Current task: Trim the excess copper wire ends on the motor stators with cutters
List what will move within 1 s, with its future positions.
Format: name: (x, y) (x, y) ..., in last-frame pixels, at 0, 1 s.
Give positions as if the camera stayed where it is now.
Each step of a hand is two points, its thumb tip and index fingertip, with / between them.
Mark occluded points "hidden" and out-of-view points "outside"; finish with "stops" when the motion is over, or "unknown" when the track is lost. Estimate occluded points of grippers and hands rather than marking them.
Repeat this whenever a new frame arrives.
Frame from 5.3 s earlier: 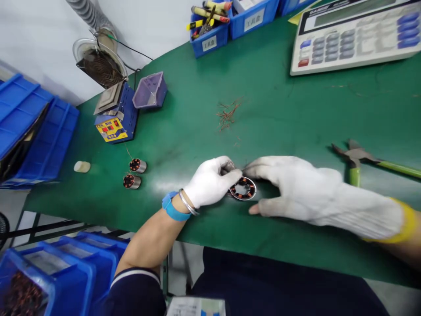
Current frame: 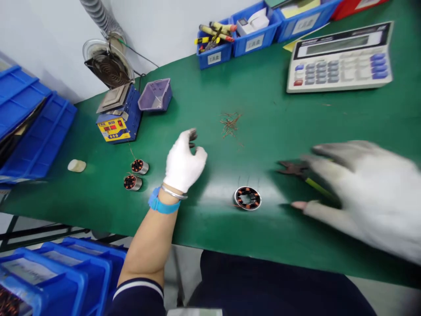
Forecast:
copper-wound motor stator: (139, 167) (230, 169)
green-handled wire cutters: (312, 178) (315, 169)
left hand: (200, 148)/(194, 131) (240, 180)/(223, 149)

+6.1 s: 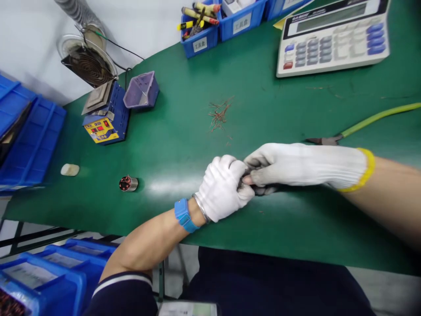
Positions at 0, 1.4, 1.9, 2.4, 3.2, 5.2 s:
copper-wound motor stator: (245, 178) (245, 177) (243, 182) (240, 180) (224, 178) (221, 178)
left hand: (245, 181)/(241, 178) (246, 176)/(245, 173) (248, 167)/(248, 189) (250, 188)/(248, 167) (228, 186)/(228, 174) (239, 185)/(221, 166)
right hand: (243, 187)/(256, 190) (253, 180)/(276, 187) (250, 182)/(273, 193) (242, 178)/(261, 186) unknown

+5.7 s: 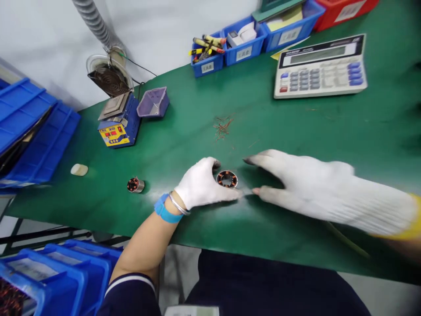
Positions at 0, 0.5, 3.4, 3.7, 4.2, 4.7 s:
copper-wound motor stator: (226, 180) (230, 186) (242, 190) (241, 188) (231, 172) (232, 181)
left hand: (241, 191)/(221, 171) (236, 199)/(229, 180) (255, 204)/(239, 188) (252, 200)/(231, 189) (249, 189)/(221, 155) (250, 191)/(225, 181)

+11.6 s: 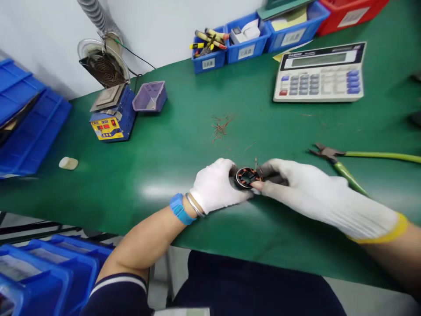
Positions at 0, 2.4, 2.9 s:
copper-wound motor stator: (247, 178) (238, 189) (241, 190)
left hand: (256, 194)/(239, 172) (245, 201)/(250, 175) (245, 195)/(245, 187)
right hand: (258, 179)/(264, 177) (253, 192)/(249, 190) unknown

